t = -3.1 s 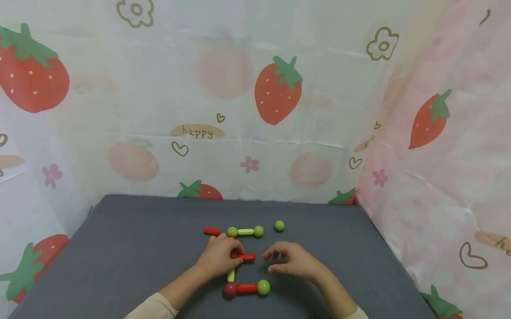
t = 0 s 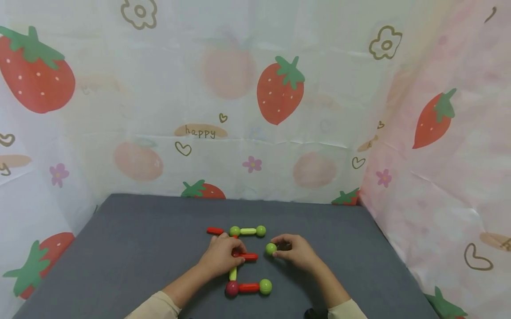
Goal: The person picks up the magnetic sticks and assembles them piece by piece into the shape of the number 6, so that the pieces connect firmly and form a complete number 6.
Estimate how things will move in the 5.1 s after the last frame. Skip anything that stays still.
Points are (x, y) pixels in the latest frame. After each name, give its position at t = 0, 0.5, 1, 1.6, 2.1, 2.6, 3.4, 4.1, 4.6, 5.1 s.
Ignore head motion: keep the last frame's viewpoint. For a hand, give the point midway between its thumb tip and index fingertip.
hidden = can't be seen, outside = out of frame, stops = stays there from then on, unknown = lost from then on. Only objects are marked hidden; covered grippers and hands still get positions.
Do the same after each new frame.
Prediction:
green magnetic ball: (271, 249) (264, 256) stops
red magnetic stick: (215, 230) (215, 230) (215, 230) (215, 230) (215, 230) (215, 231) (215, 231) (217, 228) (236, 244) (250, 263)
left hand: (244, 251) (244, 250) (244, 251) (236, 240) (217, 228) (209, 222) (213, 225) (214, 225) (231, 239) (244, 254)
right hand: (267, 242) (262, 248) stops

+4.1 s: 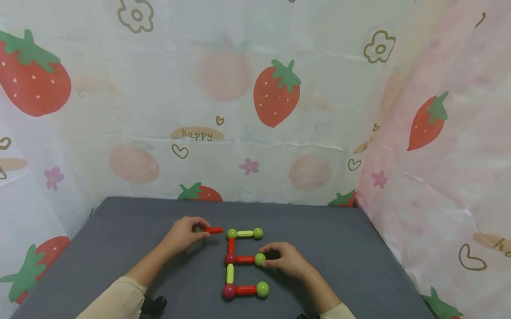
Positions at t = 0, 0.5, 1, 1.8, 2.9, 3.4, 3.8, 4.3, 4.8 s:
red magnetic stick: (214, 230) (233, 247) (247, 266) (251, 275) (248, 275) (248, 274) (247, 275) (251, 266) (264, 265)
left hand: (211, 227) (228, 242) (241, 257) (244, 264) (241, 253) stops
right hand: (257, 252) (257, 251) (256, 251) (257, 251) (250, 261) (245, 264) (244, 268) (249, 259) (259, 259)

